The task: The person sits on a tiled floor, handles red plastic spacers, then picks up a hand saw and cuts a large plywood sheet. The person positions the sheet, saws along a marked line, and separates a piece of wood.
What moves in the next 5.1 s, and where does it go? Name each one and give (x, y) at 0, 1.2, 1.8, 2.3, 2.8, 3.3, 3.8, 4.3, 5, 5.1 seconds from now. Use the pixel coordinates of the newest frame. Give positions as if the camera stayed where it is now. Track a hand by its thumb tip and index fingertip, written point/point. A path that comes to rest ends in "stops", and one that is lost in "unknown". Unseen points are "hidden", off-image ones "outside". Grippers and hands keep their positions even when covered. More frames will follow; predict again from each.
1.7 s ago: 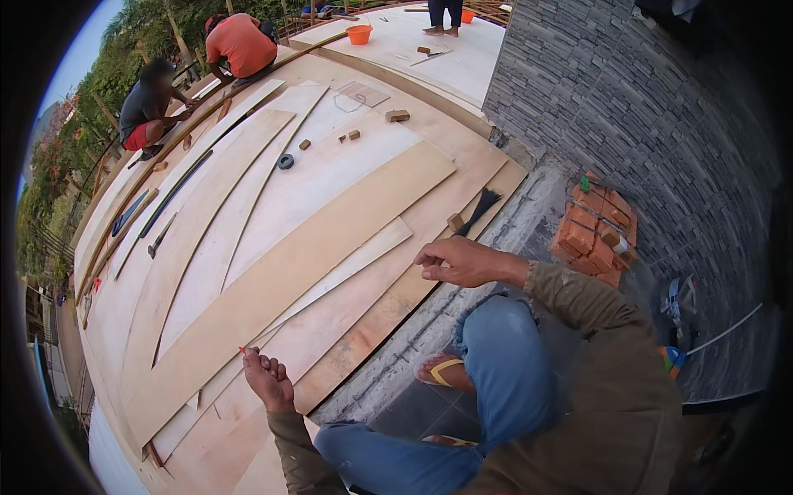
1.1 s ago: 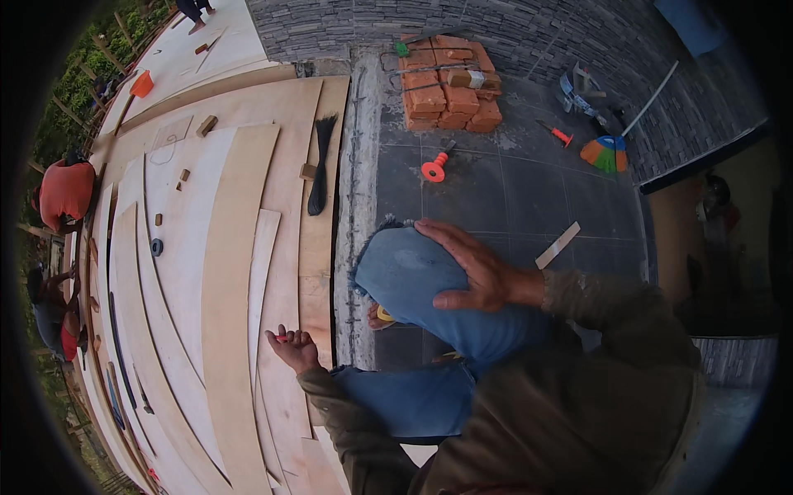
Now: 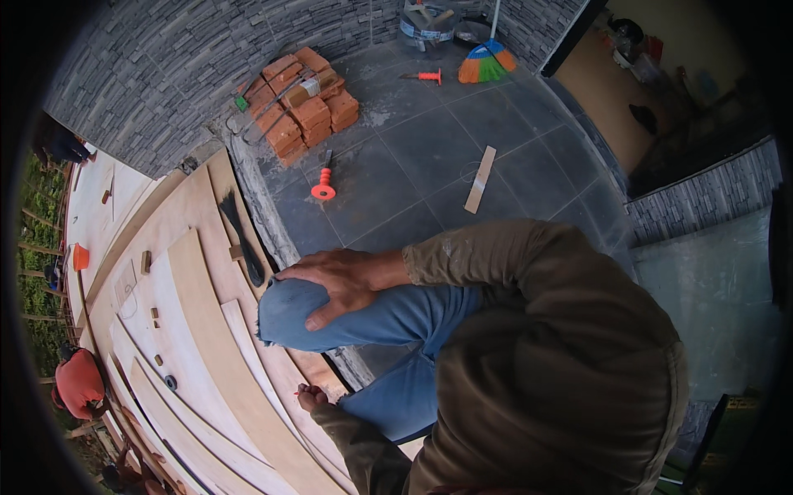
red plastic pen barrel: (301, 392) (302, 400) (328, 426) (324, 426) (296, 371) (271, 305) (279, 289) (286, 353) (301, 308) (296, 291)
left hand: (299, 385)/(302, 389) (308, 385)/(304, 401) (332, 412)/(336, 429) (334, 404)/(327, 431) (312, 401)/(303, 421) (259, 306)/(260, 297) (266, 291)/(268, 285) (274, 352)/(278, 352) (292, 304)/(294, 308) (286, 287)/(288, 292)
right hand: (316, 329)/(286, 272) (445, 221)/(443, 202) (446, 233)/(449, 224) (447, 236)/(444, 222) (438, 245)/(446, 215) (447, 228)/(449, 212) (444, 211)/(448, 206) (388, 130)/(390, 131) (330, 75)/(331, 76) (330, 76)/(331, 74)

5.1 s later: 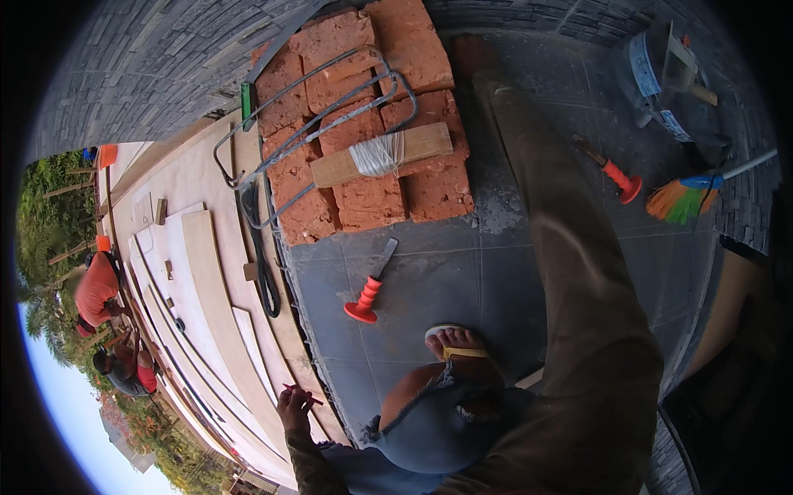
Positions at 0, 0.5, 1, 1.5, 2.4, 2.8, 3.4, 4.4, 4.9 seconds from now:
red plastic pen barrel: (304, 395) (311, 303) (328, 319) (326, 343) (327, 334) (332, 335) (335, 334) (347, 332) (337, 330)
thin metal nail: hidden (478, 152) (335, 312) (343, 338) hidden hidden hidden hidden hidden
left hand: (295, 389)/(296, 389) (297, 309)/(299, 296) (319, 325)/(321, 313) (315, 343)/(319, 334) (316, 339)/(319, 329) (321, 338)/(325, 328) (323, 337)/(328, 327) (342, 328)/(346, 324) (331, 342)/(325, 334)
right hand: (453, 50)/(456, 45) (500, 159)/(508, 147) (346, 308)/(338, 303) (346, 342)/(338, 334) (355, 328)/(357, 320) (350, 332)/(352, 324) (356, 330)/(355, 324) (354, 336)/(352, 330) (368, 325)/(353, 318)

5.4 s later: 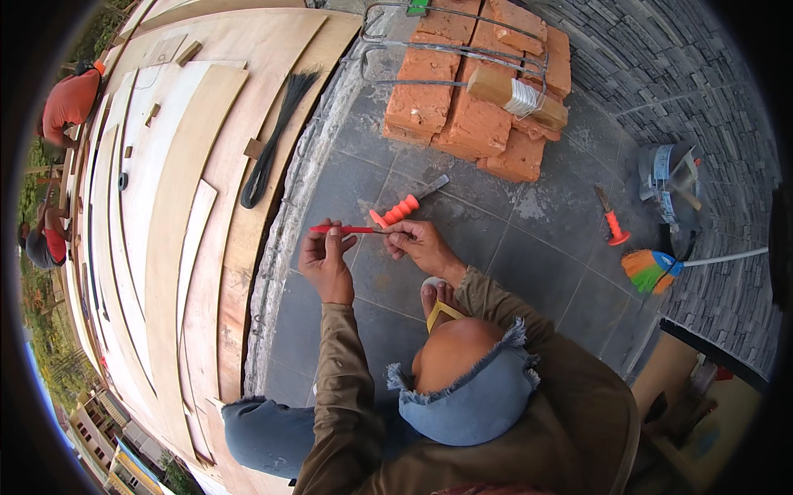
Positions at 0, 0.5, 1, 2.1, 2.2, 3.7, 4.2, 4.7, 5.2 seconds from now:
red plastic pen barrel: (346, 229) (314, 232) (321, 229) (171, 376) (165, 383) (365, 453) (369, 443) (363, 447) (384, 453)
thin metal nail: (389, 231) (589, 52) hidden hidden hidden hidden hidden hidden hidden
small white plastic cap: hidden hidden hidden hidden hidden (378, 438) (378, 438) (351, 440) (325, 424)
left hand: (332, 229)/(330, 222) (297, 231)/(298, 226) (306, 219)/(309, 209) (162, 372)/(177, 381) (168, 386)/(180, 391) (364, 451)/(369, 454) (371, 440)/(372, 445) (350, 442)/(354, 438) (379, 450)/(383, 452)
right hand: (392, 237)/(384, 237) (583, 58)/(601, 54) (428, 285)/(413, 282) (338, 296)/(324, 280) (342, 287)/(325, 271) (263, 411)/(255, 415) (318, 419)/(312, 417) (341, 441)/(338, 434) (330, 425)/(325, 422)

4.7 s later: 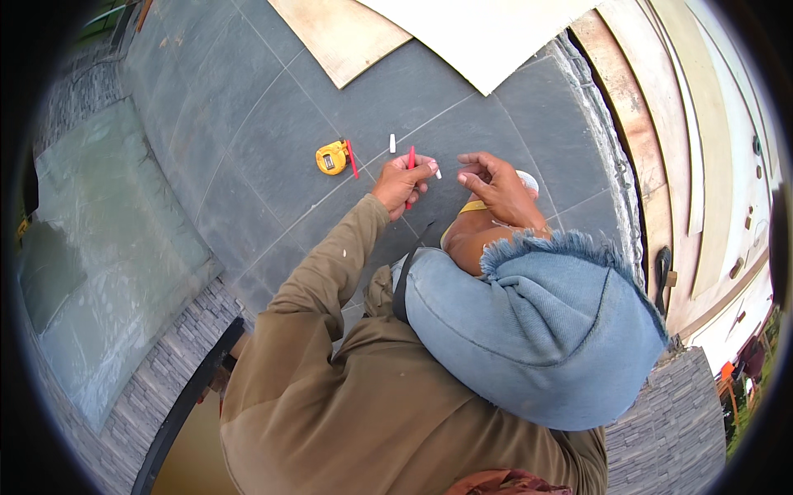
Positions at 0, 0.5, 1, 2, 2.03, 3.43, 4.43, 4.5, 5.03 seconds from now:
red plastic pen barrel: (410, 173) (359, 167) (357, 156) (486, 182) (487, 177) (543, 133) (551, 131) (539, 129) (533, 127)
thin red plastic stick: (352, 158) (352, 158) (350, 147) (517, 170) (524, 166) (593, 148) (582, 169) (581, 170) hidden
small white plastic cap: (436, 171) (496, 166) (498, 165) hidden hidden hidden hidden hidden (564, 151)
left hand: (435, 167)/(431, 166) (370, 164)/(361, 164) (357, 160)/(346, 160) (477, 172)/(477, 166) (478, 171)/(478, 165) (502, 117)/(502, 120) (506, 116)/(509, 114) (502, 115)/(506, 114) (494, 112)/(496, 114)
right hand: (462, 180)/(462, 163) (490, 175)/(491, 157) (493, 172)/(493, 156) (489, 165)/(490, 161) (498, 160)/(495, 159) (582, 138)/(572, 134) (547, 148)/(545, 151) (556, 143)/(553, 144) (560, 154)/(552, 130)

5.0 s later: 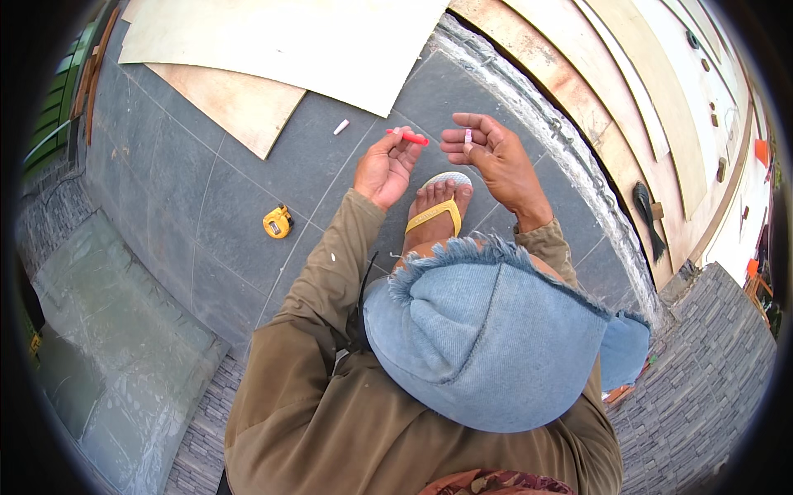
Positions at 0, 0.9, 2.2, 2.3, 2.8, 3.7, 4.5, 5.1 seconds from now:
red plastic pen barrel: (409, 136) (412, 132) (272, 186) (266, 189) (266, 189) (391, 150) (416, 151) hidden
small white plastic cap: (468, 140) (448, 140) hidden hidden hidden hidden hidden hidden
small white plastic cap: (341, 126) (341, 126) (341, 126) (341, 126) (305, 149) (379, 147) (392, 154) hidden
left hand: (396, 130)/(400, 130) (402, 125)/(403, 125) (296, 181)/(273, 166) (320, 168)/(302, 147) (320, 150)/(313, 142) (403, 140)/(396, 139) (397, 159)/(396, 151) (344, 196)/(345, 191)
right hand: (466, 144)/(451, 124) (455, 145)/(454, 138) (460, 145)/(463, 132) (460, 144)/(463, 131) (464, 147)/(466, 136) (417, 167)/(413, 156) (444, 155)/(434, 148) (391, 195)/(384, 174)

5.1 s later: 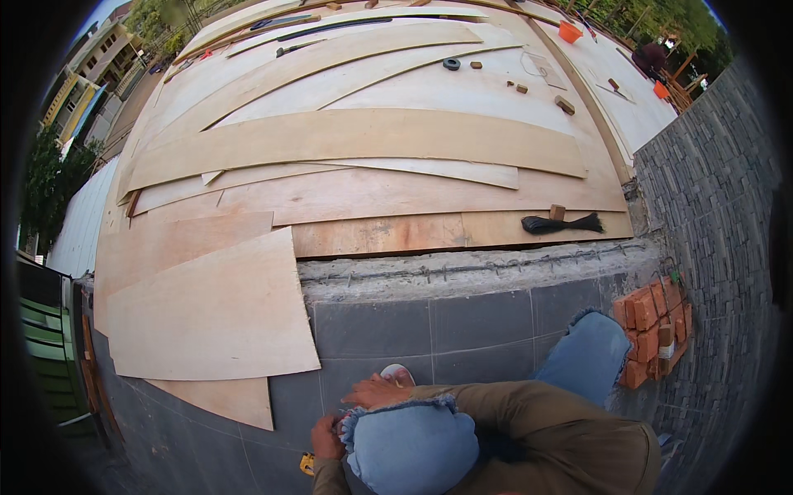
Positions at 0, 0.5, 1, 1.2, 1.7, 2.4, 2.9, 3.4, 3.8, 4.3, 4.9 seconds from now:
left hand: (338, 426)/(336, 423) (299, 445)/(281, 434) (410, 392)/(371, 355) (424, 418)/(369, 378) (358, 474)/(326, 455) (369, 123)/(333, 163) (373, 68)/(356, 88) (458, 1)/(451, 18) outside outside outside
right hand: (359, 409)/(348, 399) (379, 343)/(377, 330) (505, 344)/(502, 338) (590, 366)/(588, 360) (639, 477)/(616, 491) (697, 246)/(696, 259) (653, 188)/(655, 197) (555, 23)/(560, 38) (569, 74)/(575, 86) outside outside

